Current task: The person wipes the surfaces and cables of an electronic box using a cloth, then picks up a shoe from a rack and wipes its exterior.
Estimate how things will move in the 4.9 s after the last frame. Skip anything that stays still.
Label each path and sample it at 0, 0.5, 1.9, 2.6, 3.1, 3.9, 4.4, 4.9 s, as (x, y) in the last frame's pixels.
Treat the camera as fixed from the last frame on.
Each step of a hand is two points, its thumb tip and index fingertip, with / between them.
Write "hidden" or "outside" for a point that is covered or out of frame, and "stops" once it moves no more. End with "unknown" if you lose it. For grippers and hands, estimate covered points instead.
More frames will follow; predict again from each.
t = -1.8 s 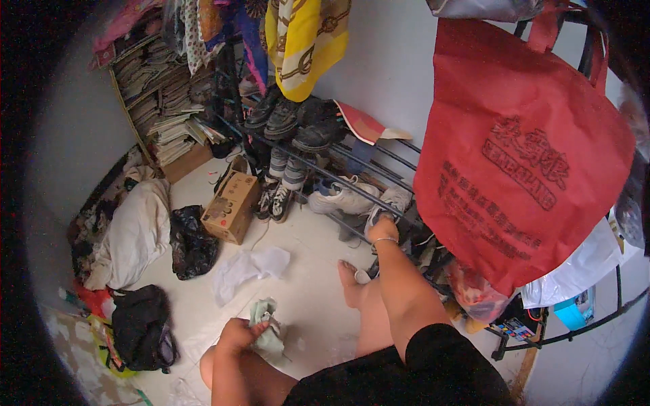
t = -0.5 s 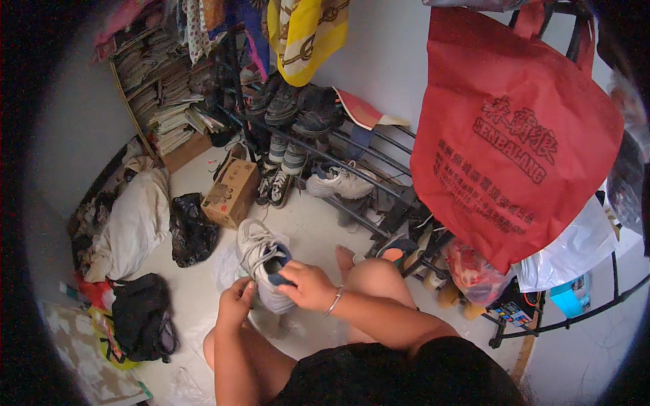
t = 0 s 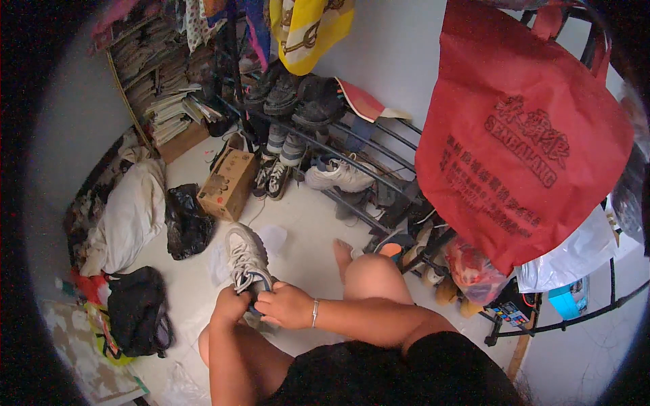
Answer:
pale green cloth: hidden hidden hidden (284, 270) (275, 264) (273, 263) (277, 271) (239, 257)
white sneaker with blue lining: (248, 266) (262, 271) (261, 274) (255, 271) (255, 265) (246, 255) (239, 261) (252, 281)
left hand: (249, 293)/(247, 291) (244, 293)/(244, 286) (241, 289)/(245, 285) (241, 287)/(240, 284) (248, 291)/(238, 284) (252, 296)/(216, 263) (242, 296)/(210, 266) (254, 303)/(232, 267)
right hand: (266, 316)/(264, 310) (283, 246)/(281, 243) (281, 282)/(279, 270) (277, 260)/(278, 247) (261, 281)/(270, 253) (265, 279)/(265, 253) (270, 260)/(277, 245) (253, 283)/(244, 267)

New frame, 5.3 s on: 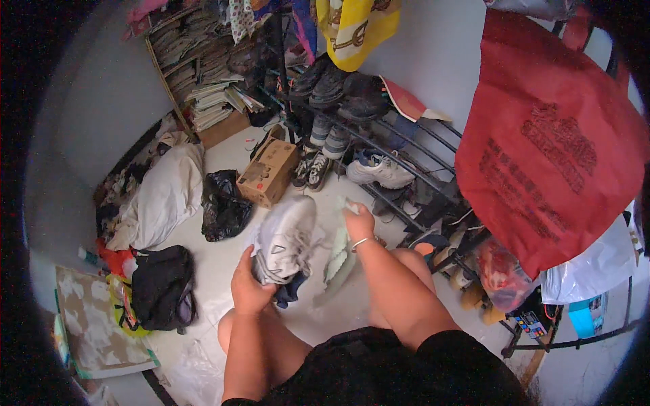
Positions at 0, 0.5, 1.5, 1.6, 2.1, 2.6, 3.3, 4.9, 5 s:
pale green cloth: (339, 254) (291, 249) (324, 240) (315, 253) (309, 324) (325, 249) (317, 288) (315, 294) (315, 294)
white sneaker with blue lining: (284, 246) (279, 254) (282, 250) (282, 251) (274, 251) (272, 250) (262, 243) (291, 251) (291, 251)
left hand: (272, 283)/(250, 248) (271, 281)/(257, 257) (263, 270)/(262, 257) (263, 269)/(263, 260) (250, 266)/(260, 264) (248, 261)/(260, 261) (253, 258)/(249, 251) (268, 260)/(275, 264) (268, 260)/(275, 264)
right hand: (340, 211)/(343, 207) (296, 261)/(293, 245) (329, 226)/(330, 217) (310, 246)/(310, 233) (312, 331)/(299, 317) (315, 248)/(321, 238) (301, 281)/(302, 264) (303, 263)/(298, 270) (302, 263)/(298, 270)

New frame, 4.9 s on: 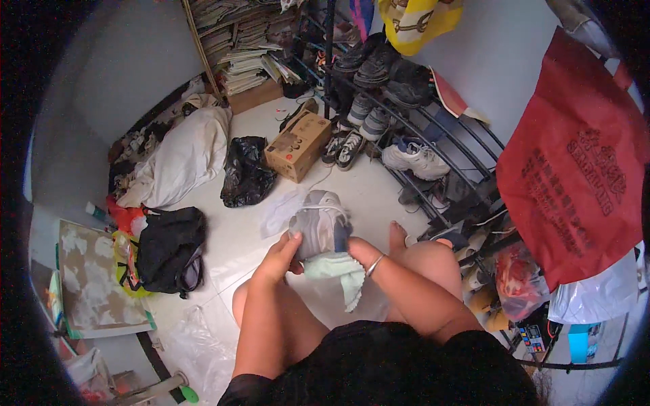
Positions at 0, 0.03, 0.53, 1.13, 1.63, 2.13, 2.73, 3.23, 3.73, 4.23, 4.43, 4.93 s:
pale green cloth: (337, 273) (337, 273) (337, 274) (343, 279) (368, 276) (352, 258) (328, 225) (311, 283) (322, 247) (329, 314) (335, 308) (334, 285)
white sneaker with blue lining: (321, 225) (321, 225) (325, 218) (323, 226) (332, 241) (306, 241) (299, 246) (314, 246) (308, 247) (318, 248) (322, 245) (357, 230)
left hand: (297, 232)/(301, 237) (298, 231)/(302, 237) (319, 249)/(292, 220) (304, 241)/(289, 236) (331, 272)/(334, 242) (329, 253)/(314, 245) (305, 235)/(298, 243) (299, 227)/(294, 241) (308, 236)/(301, 246) (309, 236)/(301, 246) (314, 236)/(309, 239) (323, 257)/(317, 254)
right hand: (330, 240)/(324, 247) (330, 240)/(323, 247) (333, 239)/(328, 244) (333, 248)/(330, 248) (346, 248)/(350, 246) (342, 220)/(340, 223) (325, 257)/(327, 233) (318, 299)/(312, 287) (326, 256)/(330, 237) (329, 313)/(317, 299) (333, 310)/(324, 294) (324, 280)/(324, 263)

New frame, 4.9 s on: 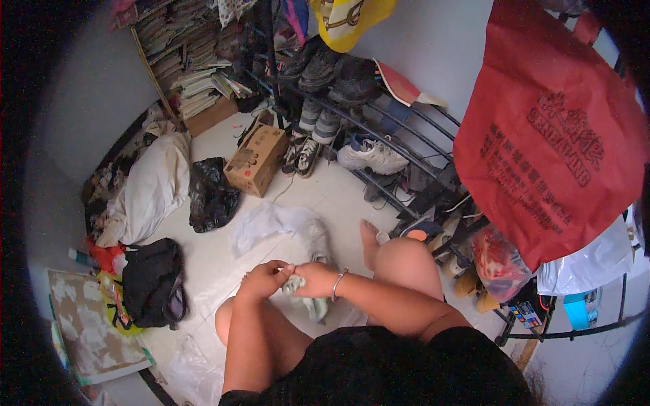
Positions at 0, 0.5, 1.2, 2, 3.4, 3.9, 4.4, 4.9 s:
pale green cloth: (307, 296) (289, 263) (287, 279) (283, 270) (252, 256) (259, 249) (274, 249) (248, 274)
white sneaker with blue lining: (373, 155) (373, 155) (373, 153) (320, 173) (297, 251) (299, 251) (291, 278) (290, 249)
left hand: (290, 271)/(285, 268) (293, 281)/(285, 268) (287, 292)/(274, 280) (284, 282)/(275, 269) (260, 266)/(260, 254) (248, 256)/(245, 237) (270, 261)/(270, 246) (260, 281)/(260, 272)
right hand: (295, 293)/(293, 276) (296, 270)/(292, 257) (353, 169)/(363, 148) (320, 194)/(326, 178) (299, 267)/(318, 267) (301, 266)/(321, 260) (301, 308)/(307, 292) (300, 261)/(313, 257)

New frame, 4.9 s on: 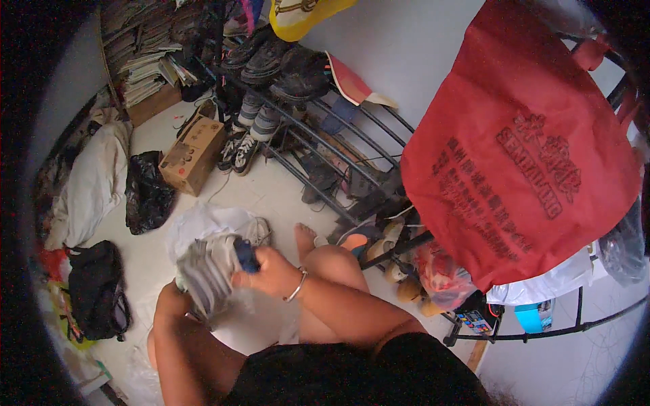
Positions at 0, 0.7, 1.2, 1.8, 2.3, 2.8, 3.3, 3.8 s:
pale green cloth: (182, 285) (207, 281) (208, 278) (206, 279) (197, 271) (201, 275) (202, 277) (206, 265)
white sneaker with blue lining: (215, 272) (225, 252) (228, 249) (229, 247) (242, 233) (244, 224) (250, 216) (240, 218)
left hand: (195, 294)/(195, 282) (211, 284)/(206, 275) (212, 282)/(209, 274) (210, 284)/(206, 277) (202, 279)/(199, 273) (202, 280)/(200, 275) (204, 281)/(200, 277) (205, 277)/(197, 261)
right hand: (230, 280)/(244, 274) (225, 255)/(236, 261) (242, 237)/(242, 246) (245, 228)/(242, 240) (300, 199)/(268, 207) (298, 196)/(274, 206) (290, 196)/(275, 203) (272, 208)/(262, 217)

